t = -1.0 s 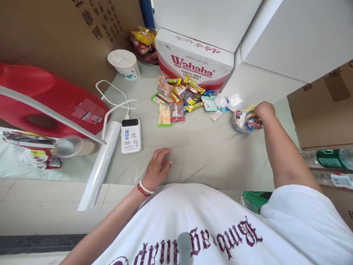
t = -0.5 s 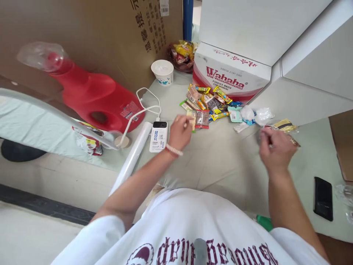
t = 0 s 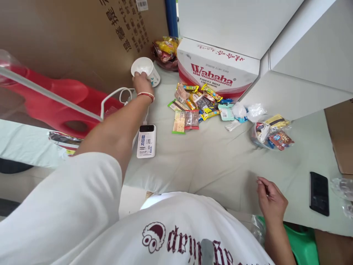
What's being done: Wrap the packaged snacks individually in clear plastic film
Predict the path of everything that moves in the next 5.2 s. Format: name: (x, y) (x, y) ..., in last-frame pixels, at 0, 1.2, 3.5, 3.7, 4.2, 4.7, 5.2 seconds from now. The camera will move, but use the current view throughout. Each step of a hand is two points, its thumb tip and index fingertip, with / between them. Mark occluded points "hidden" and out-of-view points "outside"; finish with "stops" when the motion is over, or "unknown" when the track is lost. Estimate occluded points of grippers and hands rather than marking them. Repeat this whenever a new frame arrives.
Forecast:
white paper cup: hidden (200, 149) (324, 115) stops
crumpled bunch of plastic film: hidden (223, 146) (243, 109) stops
pink translucent bowl: (167, 58) (167, 58) (162, 60) (159, 71) (169, 102) (167, 108) (167, 108)
clear plastic film sheet: (233, 125) (233, 125) (233, 125) (233, 125) (234, 130) (216, 164) (213, 177)
bunch of assorted snack packets: (168, 49) (168, 49) (164, 54) (160, 64) (171, 97) (170, 104) (170, 104)
right hand: (260, 182)/(258, 178) (218, 153)/(218, 141) (292, 194)/(290, 190) (282, 184)/(278, 182) (231, 136)/(233, 129) (219, 166)/(221, 164) (222, 171)/(221, 168)

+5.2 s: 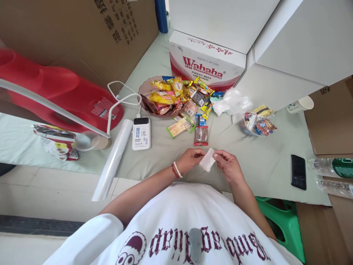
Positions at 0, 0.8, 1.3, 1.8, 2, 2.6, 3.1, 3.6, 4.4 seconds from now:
clear plastic film sheet: (207, 160) (206, 152) (197, 154) (203, 154) (203, 152) (206, 158) (199, 153) (191, 154) (179, 164)
left hand: (209, 157)/(207, 157) (199, 152)/(194, 153) (191, 156)/(190, 154) (203, 163)/(202, 157) (204, 161)/(205, 159) (196, 145)/(195, 147) (189, 148)/(188, 149) (173, 140)/(170, 144) (166, 148)/(166, 152)
right hand: (215, 154)/(214, 154) (212, 154)/(213, 156) (210, 158)/(211, 160) (213, 152)/(218, 159) (213, 150)/(217, 157) (225, 152)/(226, 158) (208, 153)/(209, 147) (206, 147)/(208, 145) (209, 156)/(209, 158)

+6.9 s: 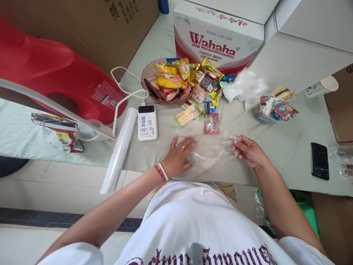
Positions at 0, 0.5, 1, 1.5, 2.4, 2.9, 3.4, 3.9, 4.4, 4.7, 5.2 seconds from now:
clear plastic film sheet: (210, 151) (214, 155) (214, 155) (214, 155) (214, 155) (214, 155) (205, 159) (211, 159) (201, 158) (205, 148) (207, 145)
green-edged beige snack packet: (188, 115) (188, 115) (189, 109) (194, 112) (202, 145) (202, 155) (206, 158) (210, 157) stops
left hand: (192, 161)/(198, 143) (190, 157)/(188, 161) (194, 170)/(195, 150) (193, 168)/(191, 146) (175, 176)/(189, 167) (176, 172)/(184, 161) (178, 170)/(188, 167) (193, 167)/(196, 163) (164, 156)/(164, 150) (197, 171)/(210, 165) (202, 159)/(208, 154)
right hand: (232, 141)/(236, 144) (226, 126)/(222, 124) (192, 115)/(194, 102) (199, 119)/(201, 108) (202, 154)/(206, 142) (207, 160)/(202, 147) (210, 163)/(205, 149) (224, 181)/(218, 163) (223, 144)/(220, 146) (221, 140)/(220, 140) (206, 134)/(205, 135)

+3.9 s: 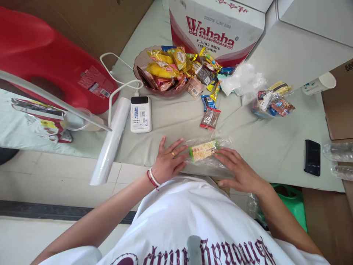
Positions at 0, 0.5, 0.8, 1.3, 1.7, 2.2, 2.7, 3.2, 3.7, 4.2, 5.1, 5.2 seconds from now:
clear plastic film sheet: (206, 155) (196, 153) (200, 144) (202, 140) (200, 152) (200, 154) (214, 148) (206, 148) (212, 146) (284, 97) (332, 100) (337, 96)
green-edged beige snack packet: (204, 151) (205, 151) (205, 151) (205, 151) (203, 152) (204, 154) (213, 150) (206, 150) (213, 148) (286, 96) (333, 99) (338, 95)
small clear bowl of wrapped snacks: (270, 105) (270, 105) (270, 105) (270, 105) (270, 105) (270, 105) (270, 105) (270, 105) (270, 105) (270, 105) (301, 103) (306, 98)
film-wrapped yellow snack packet: (280, 88) (280, 88) (280, 88) (280, 88) (280, 88) (280, 88) (280, 88) (280, 88) (280, 88) (280, 88) (312, 89) (318, 86)
left hand: (187, 161)/(191, 157) (157, 149)/(157, 143) (191, 165)/(204, 159) (196, 154)/(203, 149) (178, 151)/(179, 142) (181, 156)/(177, 154) (204, 147)/(205, 148) (204, 149)/(199, 147) (208, 151)/(205, 155) (186, 150)/(182, 152) stops
right hand: (218, 176)/(212, 158) (218, 139)/(216, 141) (216, 135)/(215, 135) (201, 128)/(200, 130) (213, 158)/(207, 160) (213, 159)/(202, 150) (224, 146)/(226, 139) (213, 147)/(209, 146) (211, 161)/(206, 146) (302, 89)/(303, 82) (292, 113)/(298, 103) (296, 107)/(303, 99)

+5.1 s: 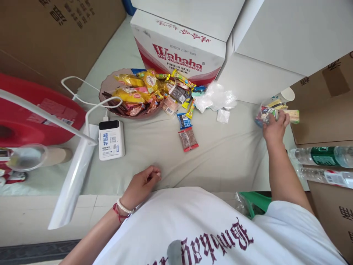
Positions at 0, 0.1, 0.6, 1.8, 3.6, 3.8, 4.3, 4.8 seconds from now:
pink translucent bowl: (131, 95) (131, 95) (131, 95) (131, 95) (255, 123) (244, 123) (243, 118) (243, 118)
clear plastic film sheet: (288, 116) (293, 111) (295, 106) stops
green-edged beige snack packet: (288, 116) (293, 111) (295, 106) stops
small clear bowl of wrapped snacks: (267, 116) (271, 111) (276, 109) stops
clear plastic film sheet: (223, 116) (223, 116) (223, 116) (173, 152) (165, 156) (169, 142) (179, 153) (188, 153)
left hand: (161, 175)/(160, 176) (161, 175)/(160, 176) (159, 172)/(158, 173) (167, 159)/(165, 161) (159, 164)/(157, 166) (162, 145)/(161, 148) (173, 160)/(173, 158) (164, 158)/(163, 159)
right hand: (262, 124)/(266, 115) (265, 119)/(270, 111) (247, 115)/(245, 110) (171, 148)/(173, 149) (254, 141)/(252, 141) (243, 141)/(241, 142) (172, 162)/(173, 157) (196, 152)/(197, 153)

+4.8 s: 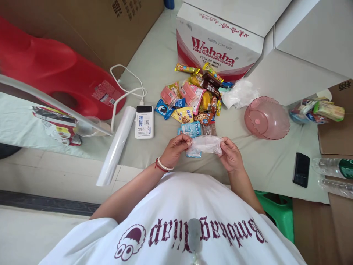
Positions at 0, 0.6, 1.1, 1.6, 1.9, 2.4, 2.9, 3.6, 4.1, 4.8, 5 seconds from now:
clear plastic film sheet: (206, 145) (207, 152) (219, 154) (200, 162) (215, 161) (214, 168) (206, 163) (195, 168) (197, 165) (204, 171) (204, 171)
left hand: (192, 143)/(189, 144) (191, 140)/(186, 142) (193, 138)/(186, 140) (187, 157)/(182, 157) (195, 151)/(196, 142) (195, 152)/(197, 152) (203, 141)/(200, 145) (193, 141)/(192, 147) (182, 145)/(179, 149) (187, 172)/(193, 166) (186, 172)/(192, 169)
right hand: (221, 142)/(220, 144) (215, 152)/(213, 148) (252, 163)/(245, 160) (216, 165)/(209, 166) (211, 174)/(209, 170) (213, 166)/(205, 164) (218, 174)/(210, 170) (206, 156)/(204, 154) (231, 157)/(230, 157) (247, 157)/(248, 155) (219, 164)/(217, 155)

